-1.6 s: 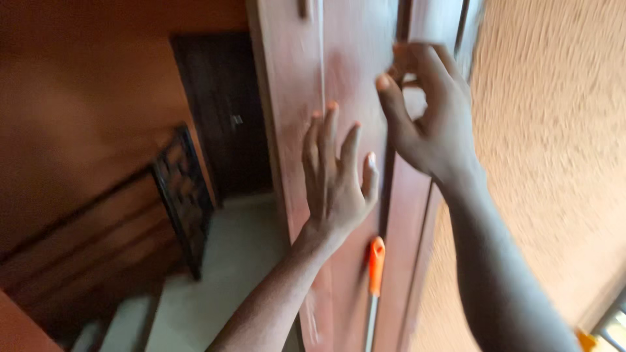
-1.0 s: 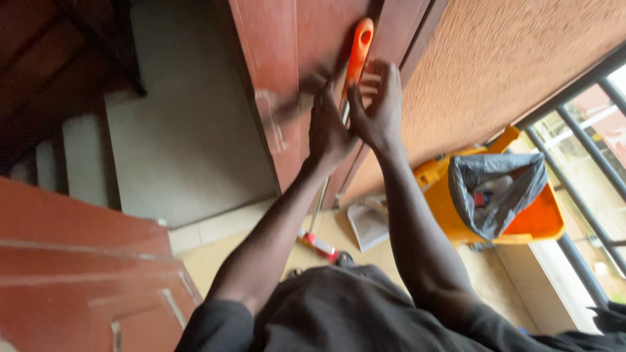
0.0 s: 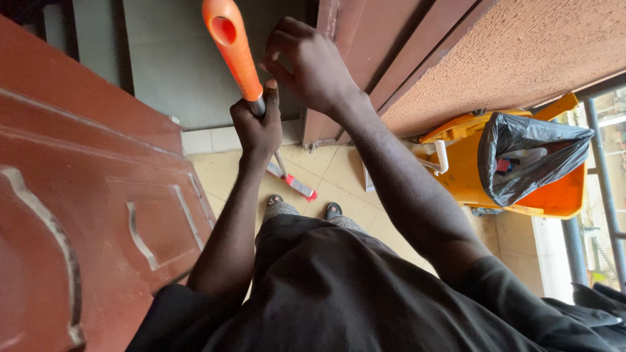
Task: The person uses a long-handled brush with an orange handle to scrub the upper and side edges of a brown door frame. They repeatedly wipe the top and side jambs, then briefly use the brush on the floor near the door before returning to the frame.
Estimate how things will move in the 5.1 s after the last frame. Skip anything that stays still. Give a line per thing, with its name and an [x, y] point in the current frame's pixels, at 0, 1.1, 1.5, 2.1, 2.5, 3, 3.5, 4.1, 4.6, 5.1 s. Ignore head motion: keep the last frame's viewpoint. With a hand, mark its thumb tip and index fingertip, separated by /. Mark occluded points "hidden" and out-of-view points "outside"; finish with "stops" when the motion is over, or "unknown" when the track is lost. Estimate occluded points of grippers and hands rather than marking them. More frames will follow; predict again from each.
long broom with orange handle: [268, 132] [253, 110] [230, 100] [229, 97] [245, 86] [259, 98] [257, 110] [265, 122] [259, 122] [251, 122]
left hand: [275, 85]/[267, 117] [284, 95]/[263, 112] [257, 81]/[234, 98] [258, 76]/[234, 91] [274, 69]/[255, 86] [299, 44]/[290, 60] [294, 35]/[290, 40] [302, 46]/[292, 58] [283, 46]/[283, 56] [266, 44]/[270, 63]
right hand: [267, 70]/[272, 57] [303, 54]/[305, 38] [318, 59]/[323, 45] [322, 61]/[325, 48] [311, 77]/[313, 77] [300, 86]/[294, 77] [301, 83]/[288, 64] [294, 101]/[291, 92] [267, 107]/[266, 87] [261, 106]/[260, 83]

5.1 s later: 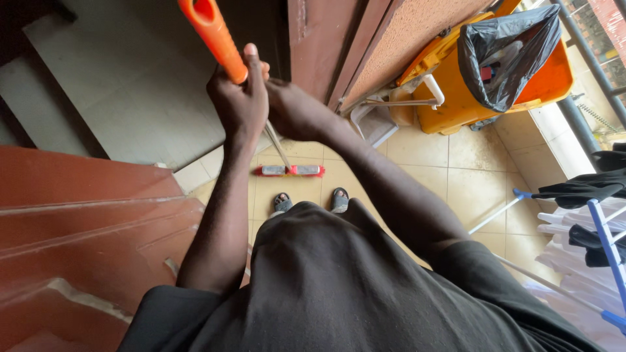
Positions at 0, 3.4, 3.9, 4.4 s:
right hand: [265, 112]/[255, 90] [289, 44]/[306, 21] [291, 36]/[305, 16] [290, 39]/[300, 23]

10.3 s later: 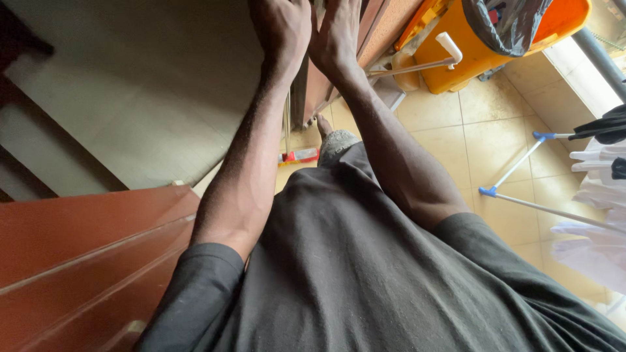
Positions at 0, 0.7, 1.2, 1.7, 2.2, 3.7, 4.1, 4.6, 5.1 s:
long broom with orange handle: hidden [295, 30] [295, 24] [294, 24] [295, 20] [294, 21] [294, 21] [322, 44] [377, 109]
narrow brown door leaf: [315, 83] outside outside outside outside outside outside outside [451, 9]

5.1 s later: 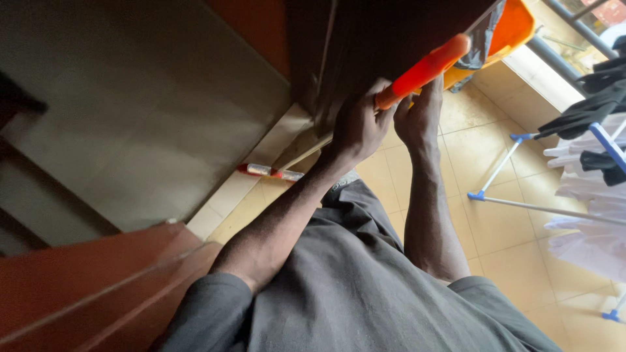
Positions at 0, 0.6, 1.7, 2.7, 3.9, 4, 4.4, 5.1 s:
long broom with orange handle: [337, 134] [360, 112] [383, 136] [386, 126] [370, 144] [366, 139] [362, 131] [349, 111]
narrow brown door leaf: [396, 39] [427, 76] [410, 55] stops
left hand: [398, 99]/[395, 94] [404, 80]/[397, 81] [400, 135]/[393, 126] [370, 135]/[370, 130] [368, 145]/[366, 143] [364, 141]/[363, 139] [362, 135]/[362, 133] [355, 123]/[354, 122]
right hand: [409, 90]/[422, 64] [473, 57]/[485, 45] [454, 88]/[445, 98] [521, 89]/[502, 108] [512, 104]/[493, 124] [501, 97]/[481, 118] [501, 55]/[484, 79] [460, 30]/[456, 46]

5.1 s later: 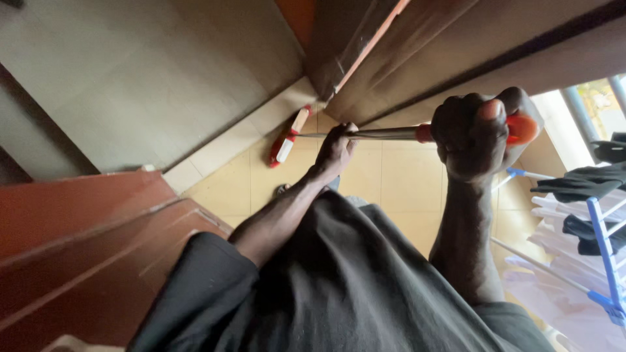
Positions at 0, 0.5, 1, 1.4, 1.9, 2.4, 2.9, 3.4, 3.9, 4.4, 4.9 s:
long broom with orange handle: [357, 134] [360, 139] [346, 166] [333, 186] [358, 204] [365, 196] [343, 201] [341, 200] [344, 188] [363, 179] [362, 175]
left hand: [360, 138]/[359, 136] [357, 140]/[358, 138] [346, 163]/[350, 159] [329, 174]/[334, 170] [346, 184]/[346, 184] [350, 176]/[349, 179] [330, 180]/[330, 183] [333, 184]/[331, 185] [338, 175]/[339, 177] [359, 165]/[360, 168] [360, 163]/[359, 166]
right hand: [507, 109]/[495, 120] [532, 122]/[504, 134] [522, 177]/[498, 185] [465, 235]/[456, 234] [466, 342]/[467, 331] [506, 305]/[504, 306] [488, 294]/[487, 292] [502, 276]/[499, 288] [478, 236]/[478, 254] [504, 240]/[502, 261] [506, 261]/[510, 277]

